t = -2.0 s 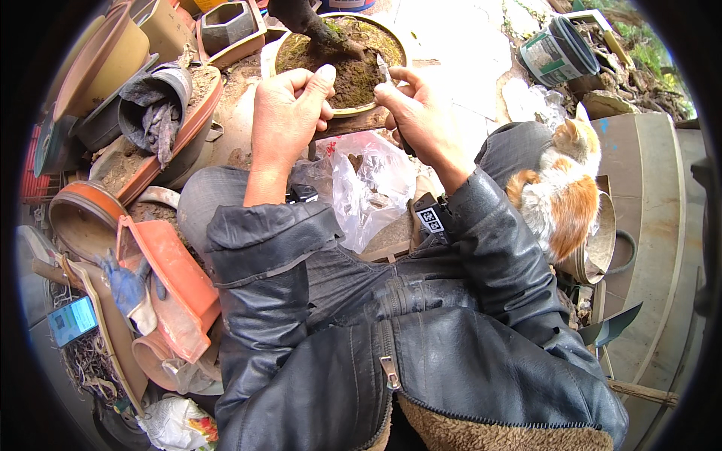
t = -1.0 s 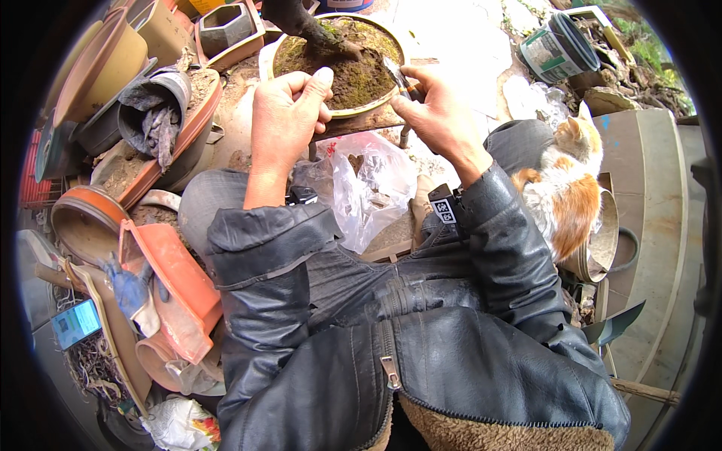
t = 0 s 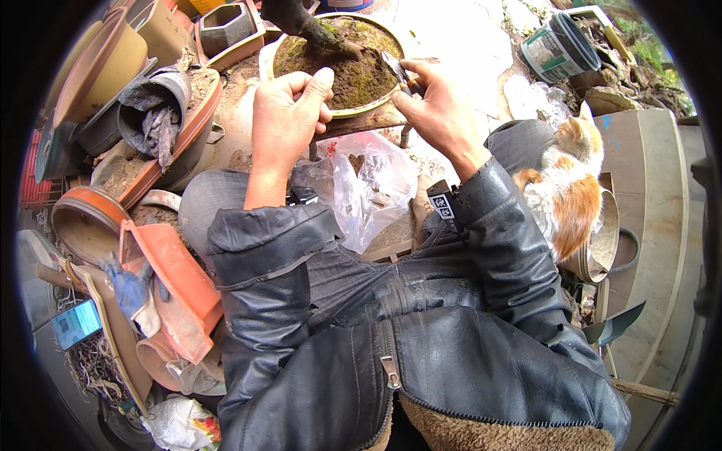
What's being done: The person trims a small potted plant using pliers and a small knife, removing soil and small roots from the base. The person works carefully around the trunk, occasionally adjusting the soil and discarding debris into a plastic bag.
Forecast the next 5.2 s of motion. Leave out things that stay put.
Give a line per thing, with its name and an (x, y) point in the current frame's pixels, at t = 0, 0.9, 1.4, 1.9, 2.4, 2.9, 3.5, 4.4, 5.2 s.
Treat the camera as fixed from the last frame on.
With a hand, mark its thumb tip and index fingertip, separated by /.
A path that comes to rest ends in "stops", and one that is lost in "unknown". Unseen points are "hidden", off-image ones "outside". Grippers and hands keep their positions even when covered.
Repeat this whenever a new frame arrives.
black-handled cutting pliers: (404, 77) (413, 72) (409, 69) (417, 74) (390, 111) (367, 129) (358, 109) (394, 99) (393, 88)
left hand: (330, 74)/(330, 99) (346, 82)/(340, 104) unknown
right hand: (395, 92)/(402, 65) (415, 83)/(411, 60) (416, 80)/(408, 53) (414, 90)/(412, 69) (402, 120)/(388, 98) (381, 114)/(368, 119) (360, 98)/(361, 102) (383, 123)/(395, 77) (385, 107)/(394, 71)

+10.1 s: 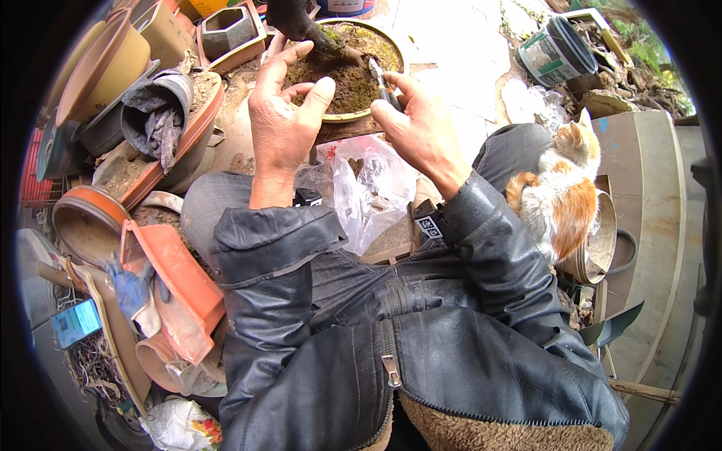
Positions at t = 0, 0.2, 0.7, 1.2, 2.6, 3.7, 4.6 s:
black-handled cutting pliers: (384, 87) (382, 87) (383, 88) (380, 110) (399, 86) (410, 56) (399, 92)
left hand: (328, 81)/(311, 45) (328, 82)/(312, 45) (326, 81)/(311, 48) (366, 92)/(373, 100) (393, 90)/(401, 93) (417, 81)/(422, 75) (385, 83)/(393, 88)
right hand: (380, 105)/(384, 82) (378, 101)/(382, 82) (380, 104)/(386, 80) (386, 131)/(363, 111) (410, 92)/(389, 105) (431, 50)/(428, 74) (412, 97)/(392, 109)

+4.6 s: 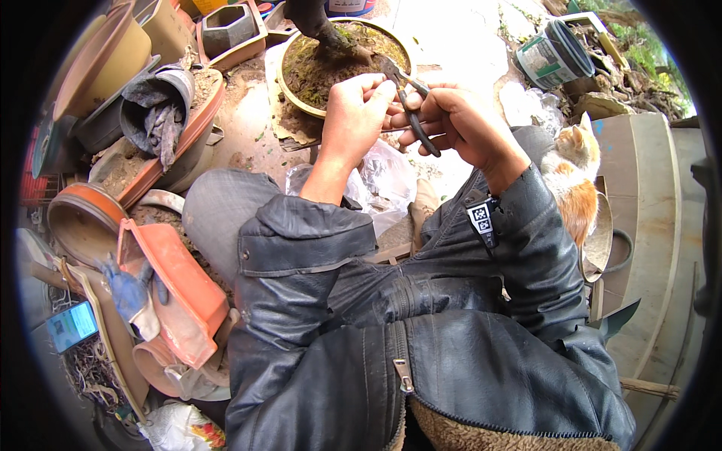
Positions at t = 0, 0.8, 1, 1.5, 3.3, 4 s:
black-handled cutting pliers: (408, 92) (409, 85) (408, 84) (407, 80) (407, 67) (423, 93)
left hand: (395, 83)/(401, 88) (401, 85)/(399, 79) (401, 84)/(400, 79) (402, 86)/(404, 84) (403, 85)/(406, 78) (393, 84)/(393, 75)
right hand: (422, 98)/(401, 109) (423, 87)/(407, 106) (421, 92)/(406, 98) (411, 98)/(412, 101) (428, 79)/(420, 76) (443, 126)/(428, 120)

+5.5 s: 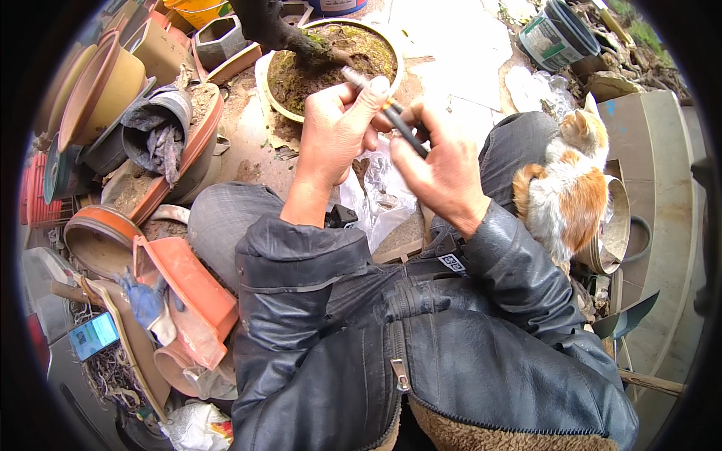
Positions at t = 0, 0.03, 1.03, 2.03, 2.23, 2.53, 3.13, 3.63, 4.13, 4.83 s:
black-handled cutting pliers: (384, 106) (379, 110) (390, 105) (383, 102) (383, 101) (382, 100) (429, 92) (417, 97) (419, 100) (421, 104)
left hand: (372, 85)/(378, 96) (373, 87)/(381, 97) (357, 77)/(350, 80) (352, 73)/(349, 79) (350, 72)/(347, 73) (349, 72)/(346, 78) (334, 75)/(337, 83) (358, 83)/(360, 94) (370, 88)/(375, 94) (343, 77)/(353, 87)
right hand: (400, 135)/(406, 120) (391, 140)/(402, 120) (398, 145)/(389, 125) (394, 131)/(386, 122) (393, 133)/(384, 123) (395, 133)/(385, 124) (424, 94)/(412, 107) (411, 97)/(425, 99) (388, 108)/(389, 63) (656, 154)/(661, 145)

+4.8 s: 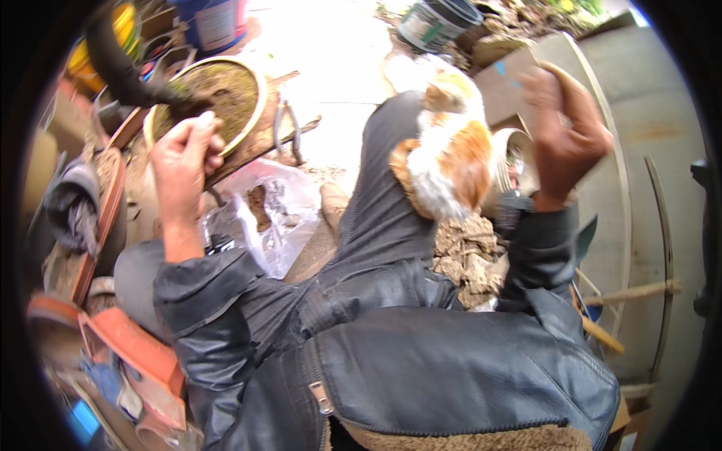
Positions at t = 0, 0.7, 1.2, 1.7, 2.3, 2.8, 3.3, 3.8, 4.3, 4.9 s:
left hand: (209, 116)/(220, 122) (183, 116)/(186, 117) (183, 117)/(186, 118) (185, 118)/(187, 117) (210, 122)/(205, 118) (197, 122)/(194, 120) (197, 122)/(194, 120) (188, 121)/(187, 125) (181, 117)/(191, 141) (172, 118)/(189, 147)
right hand: (537, 84)/(541, 73) (254, 127)/(253, 105) (240, 122)/(233, 97) (249, 109)/(242, 86) (240, 120)/(230, 103) (235, 108)/(231, 85) (227, 112)/(220, 87) (240, 124)/(251, 130) (231, 115)/(230, 88) (240, 105)/(236, 83)

